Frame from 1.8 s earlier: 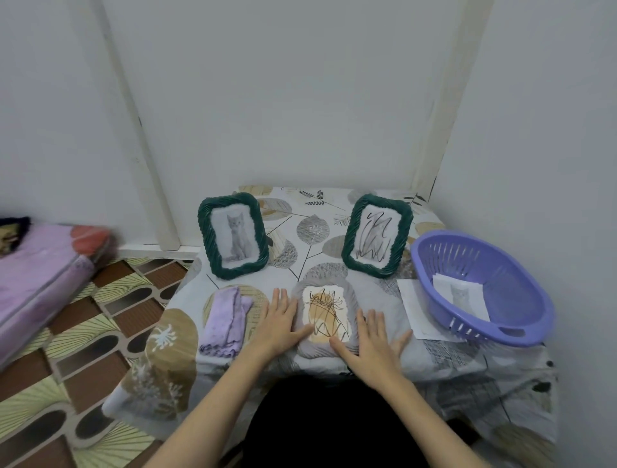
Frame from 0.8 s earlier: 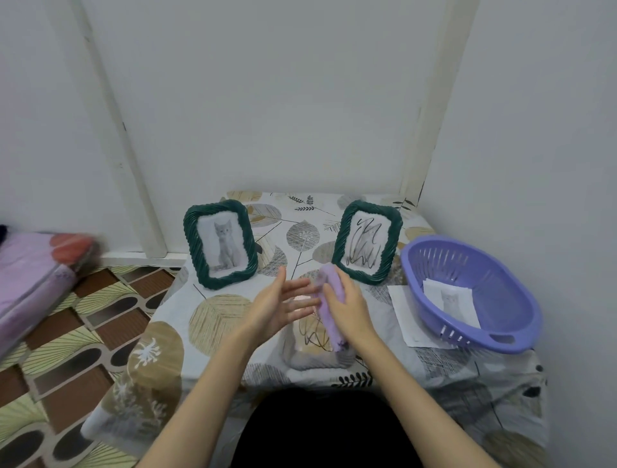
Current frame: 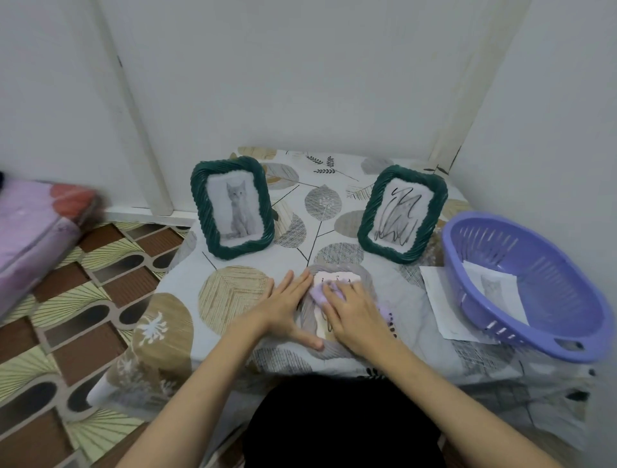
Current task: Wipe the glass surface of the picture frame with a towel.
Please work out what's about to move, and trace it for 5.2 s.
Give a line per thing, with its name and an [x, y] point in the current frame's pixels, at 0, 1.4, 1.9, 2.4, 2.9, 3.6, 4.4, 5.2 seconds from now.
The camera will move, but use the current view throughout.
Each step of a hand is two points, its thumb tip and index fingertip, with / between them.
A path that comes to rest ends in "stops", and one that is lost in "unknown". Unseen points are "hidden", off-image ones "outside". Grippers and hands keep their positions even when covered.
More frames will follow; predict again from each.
lilac towel: [345, 297] [331, 277] [335, 301] [343, 333] [367, 331] [366, 341] [361, 318] [368, 340]
left hand: [323, 348]/[313, 271] [324, 349]/[312, 272] [323, 344]/[312, 274] [325, 345]/[312, 274] [330, 349]/[314, 280] [331, 351]/[313, 279] [329, 354]/[326, 289] [329, 354]/[330, 297]
right hand: [326, 304]/[328, 294] [330, 273]/[331, 270] [328, 306]/[327, 301] [338, 339]/[334, 337] [365, 322]/[356, 319] [364, 325]/[353, 313] [354, 305]/[345, 292] [370, 335]/[362, 339]

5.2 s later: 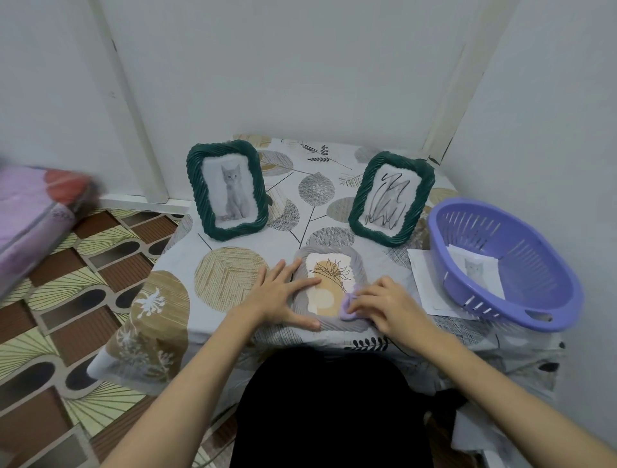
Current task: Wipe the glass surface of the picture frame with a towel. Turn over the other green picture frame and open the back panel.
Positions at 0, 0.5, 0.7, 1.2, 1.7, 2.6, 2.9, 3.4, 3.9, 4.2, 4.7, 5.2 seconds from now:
lilac towel: [351, 305] [340, 284] [318, 283] [322, 302] [336, 303] [248, 285] [247, 280] stops
gray picture frame with flower print: [330, 287] [330, 287] [330, 287] [330, 287] [330, 287] [330, 287] [330, 287] [343, 263] [342, 211] [320, 186] [312, 176] [316, 181]
left hand: [318, 327]/[321, 276] [319, 328]/[304, 258] [319, 326]/[295, 257] [320, 325]/[295, 257] [321, 326]/[295, 258] [252, 276]/[251, 253] [293, 272]/[286, 249] [320, 260]/[295, 233] [316, 209]/[296, 152] [295, 190]/[280, 135] [290, 183]/[282, 134] [295, 185]/[286, 144]
right hand: [357, 308]/[350, 313] [344, 287]/[338, 275] [318, 292]/[314, 276] [323, 309]/[315, 300] [342, 308]/[324, 296] [363, 289]/[364, 274] [359, 293]/[368, 287] [370, 275]/[379, 255] [360, 203]/[366, 170] [357, 146]/[337, 150] [330, 131]/[321, 155] [336, 144]/[333, 169]

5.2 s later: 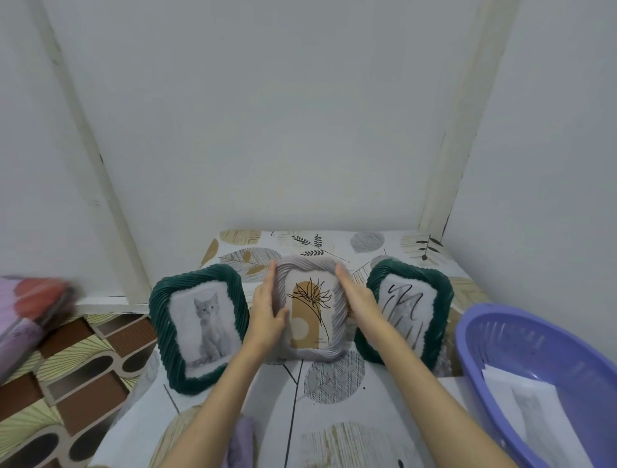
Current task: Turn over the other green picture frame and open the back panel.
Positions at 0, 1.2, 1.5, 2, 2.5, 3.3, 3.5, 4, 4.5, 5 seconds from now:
green picture frame with scribbled glass: [407, 314] [382, 379] [388, 456] outside outside outside outside outside outside outside
brown cardboard back panel: hidden hidden hidden outside outside [339, 448] [339, 454] outside outside outside
left hand: [287, 307]/[272, 260] [361, 357]/[356, 320] [388, 423]/[384, 388] [335, 393]/[325, 341] [310, 400]/[315, 375] [307, 383]/[293, 364] [309, 405]/[290, 368] outside outside outside
right hand: [331, 263]/[330, 281] [434, 337]/[444, 294] [372, 356]/[387, 325] [419, 409]/[403, 371] [381, 402]/[366, 370] [369, 435]/[381, 389] [380, 445]/[378, 409] outside outside outside

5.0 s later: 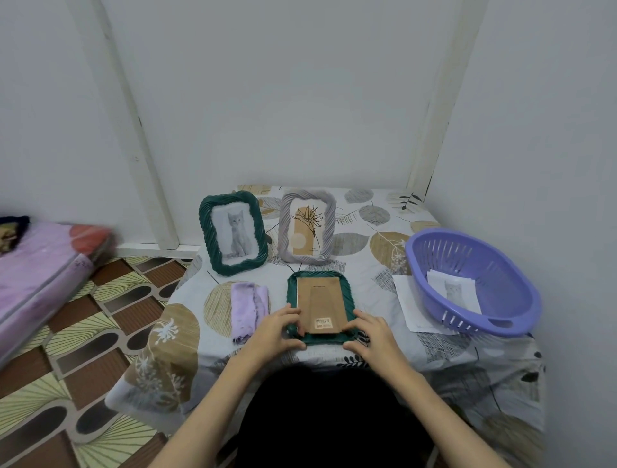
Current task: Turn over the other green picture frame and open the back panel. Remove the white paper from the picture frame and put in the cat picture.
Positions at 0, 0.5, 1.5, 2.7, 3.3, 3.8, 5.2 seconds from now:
brown cardboard back panel: [320, 305] [320, 305] [314, 301] [385, 310] [370, 313] stops
white paper sheet: hidden hidden hidden [319, 307] [306, 312] [310, 310] [416, 297]
purple plastic basket: [472, 282] [472, 282] [472, 282] [472, 282] [472, 282] [472, 282] [495, 267]
left hand: [306, 347]/[302, 335] [306, 348]/[302, 334] [298, 299]/[305, 303] [283, 301]/[291, 282] [305, 313]/[279, 300] [306, 312]/[283, 297] [405, 299]/[396, 282]
right hand: [343, 345]/[343, 326] [342, 345]/[343, 334] [311, 309]/[333, 301] [367, 318]/[396, 292] [327, 312]/[340, 299] [318, 320]/[334, 308] [453, 256]/[452, 237]

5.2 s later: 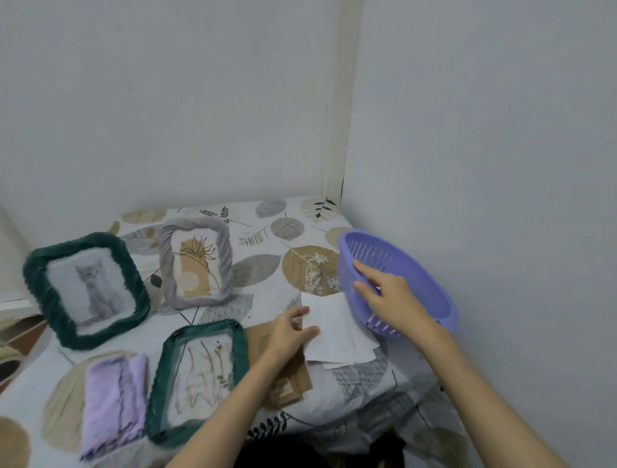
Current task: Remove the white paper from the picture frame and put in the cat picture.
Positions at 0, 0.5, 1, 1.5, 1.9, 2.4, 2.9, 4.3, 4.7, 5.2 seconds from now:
cat picture sheet: [369, 307] [369, 307] [374, 301] [306, 272] [211, 337] [205, 363] [196, 370] [180, 391] [171, 393] [167, 396]
purple plastic basket: [397, 285] [381, 298] [380, 298] [387, 297] stops
left hand: [317, 331]/[308, 311] [308, 295]/[312, 289] [342, 309]/[324, 278] [287, 270]/[296, 264] [191, 352]/[188, 319] [177, 391]/[180, 352] [175, 391]/[179, 362] [193, 382]/[183, 350] [190, 404]/[187, 358] [188, 385]/[177, 350]
right hand: [355, 280]/[353, 256] [346, 303]/[346, 286] [392, 315]/[402, 298] [284, 326]/[298, 284] [233, 361]/[228, 337] [239, 382]/[228, 359] [235, 383]/[224, 361] [217, 383]/[224, 347] [214, 391]/[217, 358] [217, 389]/[219, 351]

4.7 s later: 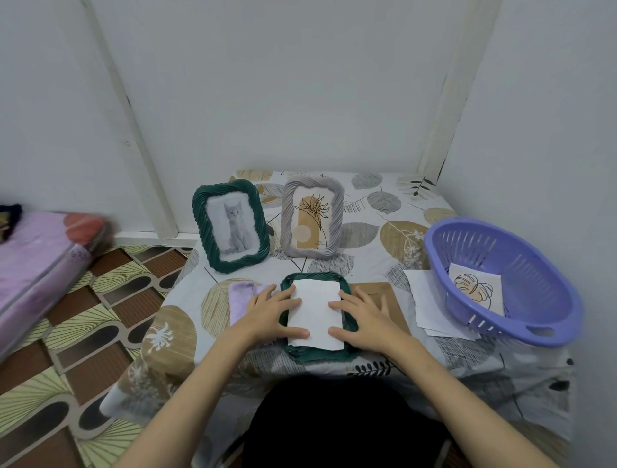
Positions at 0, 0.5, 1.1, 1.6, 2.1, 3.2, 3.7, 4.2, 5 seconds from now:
brown cardboard back panel: [380, 309] [380, 309] [380, 309] [380, 309] [380, 309] [375, 315] [330, 311] [316, 310] [316, 313]
cat picture sheet: [315, 314] [316, 313] [315, 312] [314, 311] [313, 310] [294, 310] [294, 310] [294, 310] hidden
left hand: [308, 332]/[301, 296] [306, 317]/[294, 288] [316, 347]/[301, 293] [311, 342]/[303, 292] [307, 343]/[301, 292] [307, 344]/[298, 291] [303, 340]/[299, 291] [302, 341]/[298, 291] [303, 333]/[297, 292]
right hand: [328, 327]/[328, 302] [330, 326]/[330, 296] [322, 327]/[325, 298] [320, 325]/[326, 294] [315, 326]/[326, 293] [366, 305]/[393, 304] [323, 302]/[332, 285] [309, 299]/[323, 289] [327, 302]/[324, 287]

